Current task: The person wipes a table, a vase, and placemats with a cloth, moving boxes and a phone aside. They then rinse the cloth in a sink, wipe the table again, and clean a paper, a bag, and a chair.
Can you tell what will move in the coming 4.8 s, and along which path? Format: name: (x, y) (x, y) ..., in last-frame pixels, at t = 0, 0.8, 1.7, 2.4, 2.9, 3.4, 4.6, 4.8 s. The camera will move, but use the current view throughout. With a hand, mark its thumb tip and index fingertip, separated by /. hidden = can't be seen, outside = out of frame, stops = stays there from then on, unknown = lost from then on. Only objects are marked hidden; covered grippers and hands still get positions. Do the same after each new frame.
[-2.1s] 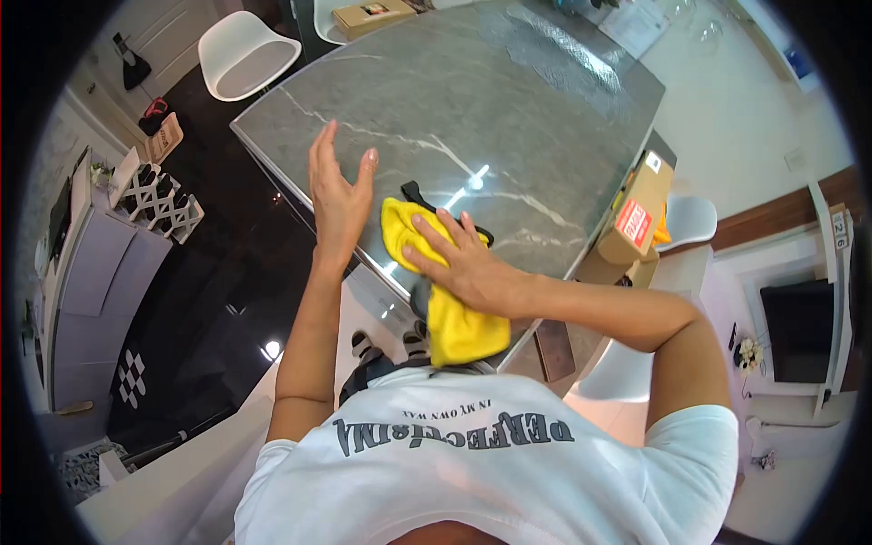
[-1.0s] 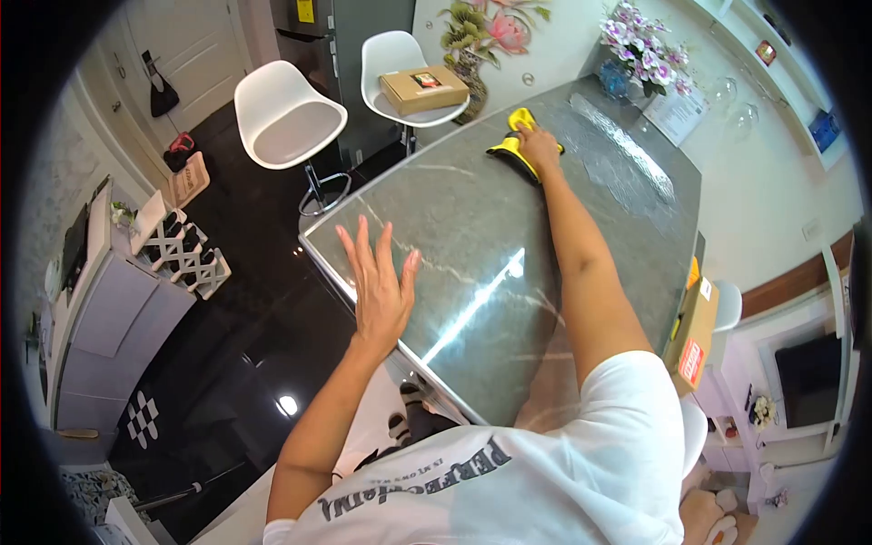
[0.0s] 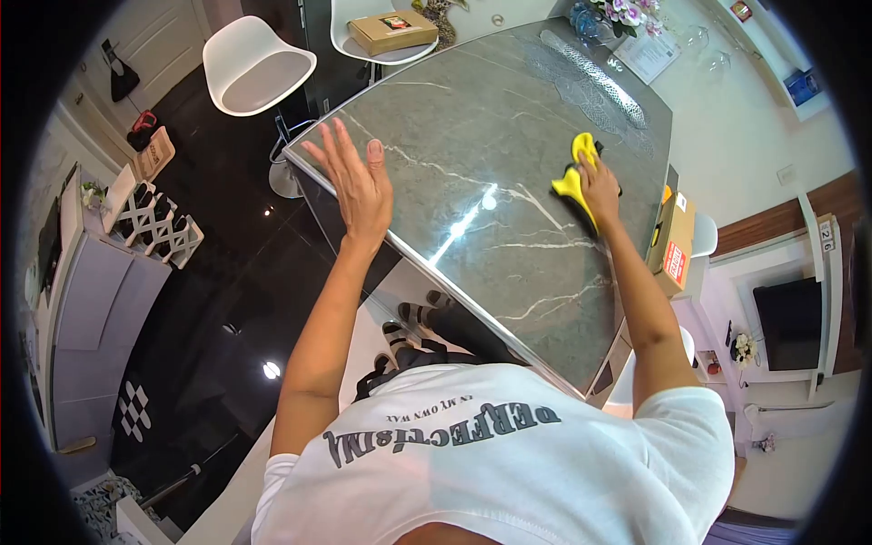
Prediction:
yellow and gray cleaning cloth: (579, 180) (421, 193) (416, 172) (407, 176) (339, 172) (330, 179) (427, 64) (480, 49)
silver flower-shaped placemat: (594, 89) (594, 89) (588, 88) (631, 76) (507, 187) (516, 183) stops
right hand: (575, 171)/(576, 155) (553, 93)/(555, 92) (558, 87)/(564, 88) (654, 50)/(639, 34) (514, 209)/(506, 188) (501, 184)/(512, 154) (427, 78)/(412, 66) (475, 50)/(471, 36)

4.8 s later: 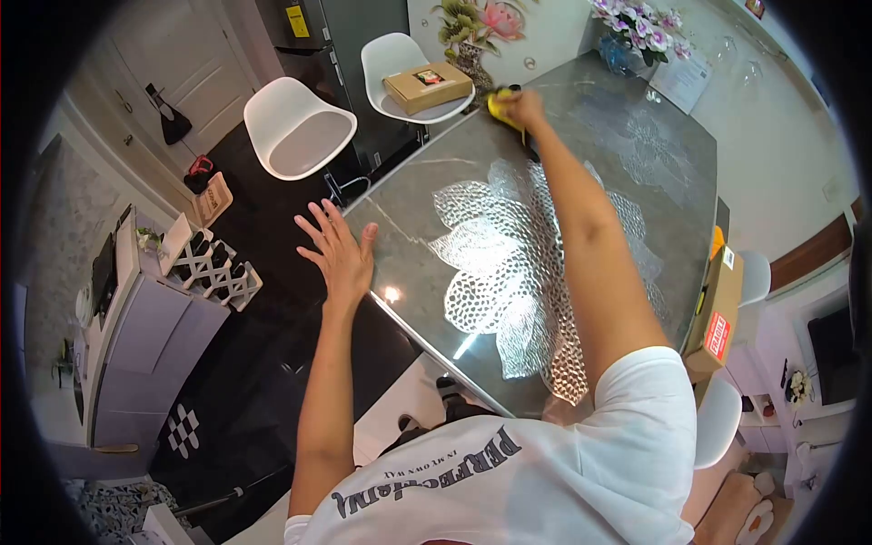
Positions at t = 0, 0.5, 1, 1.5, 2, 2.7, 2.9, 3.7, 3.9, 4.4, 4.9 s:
yellow and gray cleaning cloth: (507, 109) (789, 238) (810, 437) (807, 464) (808, 388) (783, 224) (747, 184) (717, 170) (711, 203) (698, 161) (654, 103)
silver flower-shaped placemat: (643, 140) (643, 140) (643, 140) (643, 140) (643, 140) (643, 140) (643, 140) (652, 141) (658, 125) (660, 137) (667, 149)
left hand: (375, 225)/(326, 204) (416, 334)/(369, 295) (665, 460)/(674, 437) (767, 441)/(775, 428) (781, 378)/(785, 368) (769, 251)/(768, 242) (740, 202)/(735, 195) (690, 152)/(685, 148) (697, 130)/(689, 122) (692, 139)/(687, 132) (709, 170)/(688, 160)
right hand: (501, 111)/(496, 95) (836, 193)/(829, 162) unknown

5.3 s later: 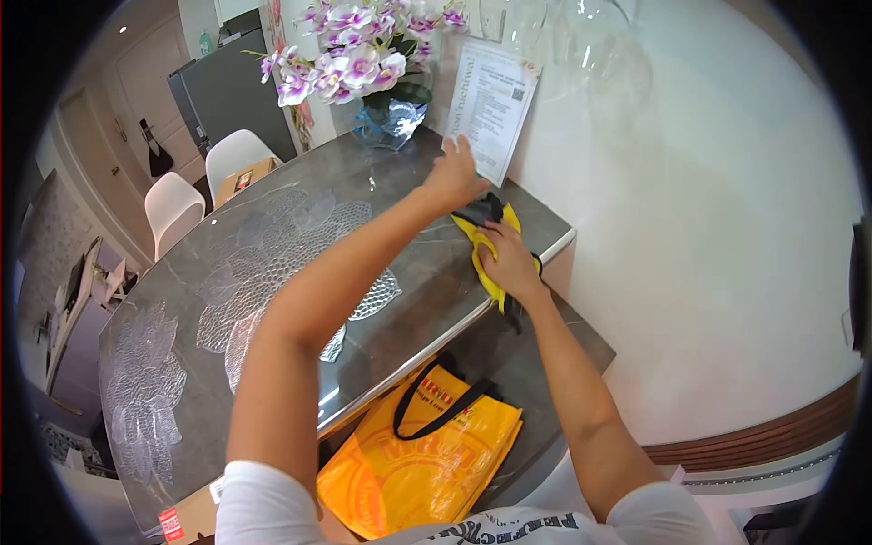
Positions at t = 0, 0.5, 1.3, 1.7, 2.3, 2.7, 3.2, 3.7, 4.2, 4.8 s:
yellow and gray cleaning cloth: (493, 245) (521, 242) (475, 374) (604, 361) (476, 416) (473, 393) (434, 219) (425, 198) (521, 216) (571, 371)
laminated printed sheet: (489, 112) (483, 108) (469, 338) (473, 356) (484, 456) (339, 396) (328, 373) (353, 373) (342, 370) (427, 352)
left hand: (491, 187)/(461, 143) (495, 165)/(476, 129) (430, 428)/(405, 376) (427, 449)/(390, 397) (426, 515)/(442, 436) (271, 456)/(290, 389) (251, 413)/(263, 369) (285, 406)/(294, 372) (286, 401)/(294, 367) (376, 373)/(381, 329)
right hand: (479, 245)/(480, 229) (514, 240)/(520, 231) (461, 387)/(461, 327) (598, 329)/(583, 279) (459, 411)/(448, 342) (473, 337)/(473, 330) (405, 211)/(405, 191) (399, 188)/(396, 174) (503, 200)/(506, 190) (516, 334)/(515, 326)

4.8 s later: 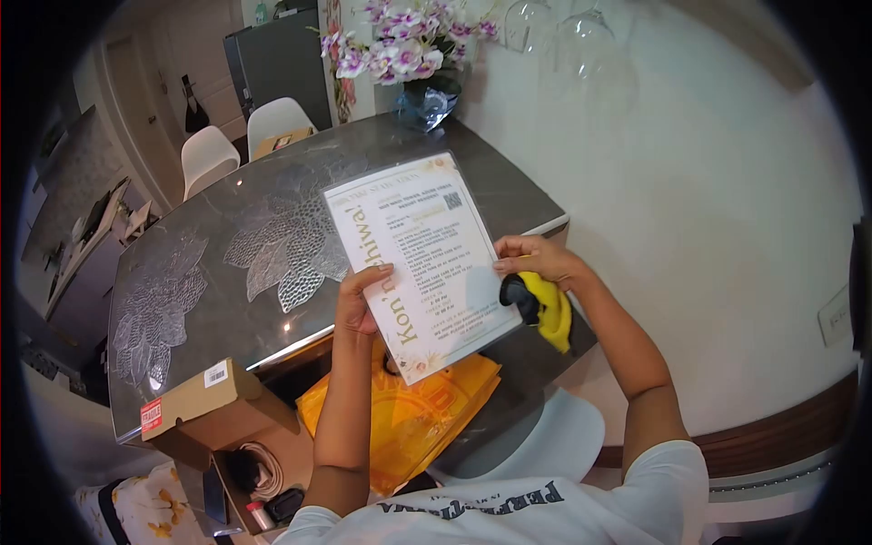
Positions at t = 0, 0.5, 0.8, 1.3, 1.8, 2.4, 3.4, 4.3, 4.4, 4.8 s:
yellow and gray cleaning cloth: (541, 305) (534, 202) (518, 185) (516, 182) (541, 292) (547, 326) (540, 320) (390, 459) (386, 455) (374, 447)
laminated printed sheet: (425, 264) (517, 127) (516, 105) (512, 101) (505, 136) stops
orange-yellow tote bag with black handles: (402, 416) (402, 416) (402, 416) (402, 416) (402, 416) (385, 394) (413, 381) (449, 352) stops
cardboard box with red fragile sticker: (232, 443) (232, 443) (232, 443) (232, 443) (232, 443) (232, 443) (232, 443) (232, 443) (243, 447) (276, 472)
left hand: (383, 268)/(393, 243) (388, 254)/(378, 237) (391, 256)/(379, 239) (390, 260)/(375, 236) (394, 268)/(381, 246) (441, 402)/(441, 374) (454, 411)/(461, 379) (277, 437)/(252, 416) (201, 430)/(165, 398) (243, 526)/(220, 502)
right hand: (497, 264)/(498, 261) (533, 161)/(539, 164) (531, 147)/(538, 150) (529, 143)/(539, 146) (552, 249)/(549, 258) (524, 320)/(527, 301) (521, 316)/(539, 293) (369, 453)/(359, 434) (366, 448)/(357, 429) (356, 438)/(344, 421)

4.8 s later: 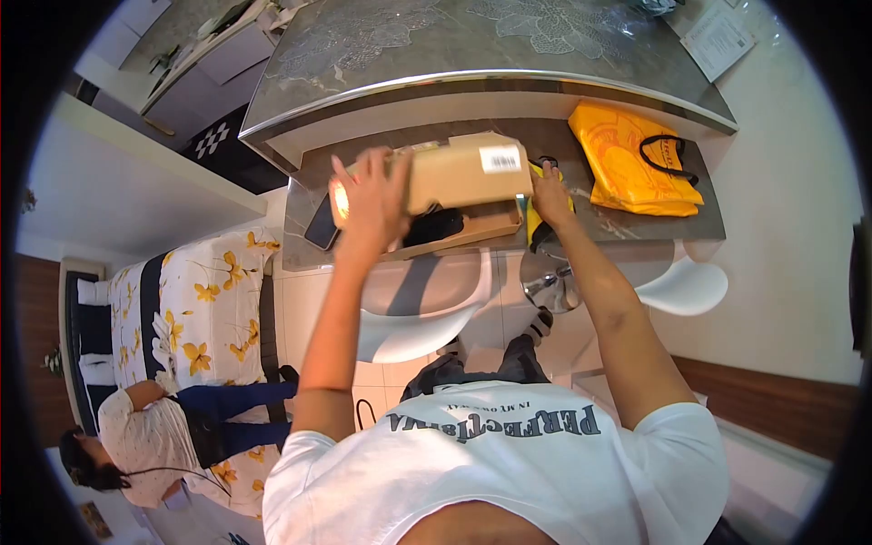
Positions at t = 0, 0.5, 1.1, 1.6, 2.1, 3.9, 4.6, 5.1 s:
yellow and gray cleaning cloth: (548, 204) (546, 180) (572, 227) (572, 245) (572, 262) (344, 183) (453, 238) (319, 244)
cardboard box with red fragile sticker: (436, 193) (442, 202) (465, 241) (504, 238) (636, 160) (623, 157) stops
black smartphone: (323, 223) (323, 223) (323, 223) (323, 223) (323, 223) (272, 240) (421, 175) (453, 171)
left hand: (399, 206)/(409, 152) (357, 230)/(329, 216) (393, 228)/(387, 221) (419, 218)/(421, 214) (617, 168)/(604, 170) (266, 236)/(262, 232) (412, 200)/(389, 175) (457, 204)/(431, 168)
right hand: (537, 188)/(532, 170) (533, 170)/(533, 151) (561, 225)/(556, 202) (573, 253)/(589, 233) (578, 251)/(586, 231) (331, 189)/(339, 183) (438, 239)/(442, 217) (316, 273)/(308, 251)

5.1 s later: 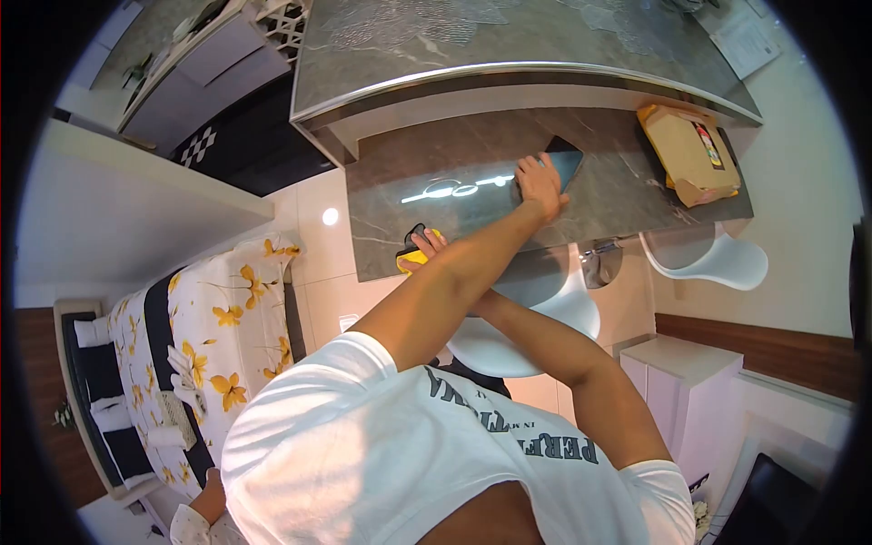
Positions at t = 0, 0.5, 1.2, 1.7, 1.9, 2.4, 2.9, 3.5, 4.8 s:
yellow and gray cleaning cloth: (420, 249) (394, 171) (328, 138) (328, 67) (345, 91) (352, 101) (376, 105) (396, 185) outside
left hand: (566, 199)/(537, 160) (379, 223)/(373, 195) (226, 196)/(221, 182) (220, 154)/(215, 145) (225, 141)/(221, 133) (249, 140)/(249, 134) (301, 154)/(302, 151) (309, 150)/(310, 147) outside
right hand: (419, 284)/(407, 260) (378, 174)/(374, 153) (313, 156)/(318, 142) (316, 62)/(318, 49) (335, 89)/(338, 78) (347, 98)/(349, 88) (368, 106)/(368, 98) (391, 191)/(397, 188) outside

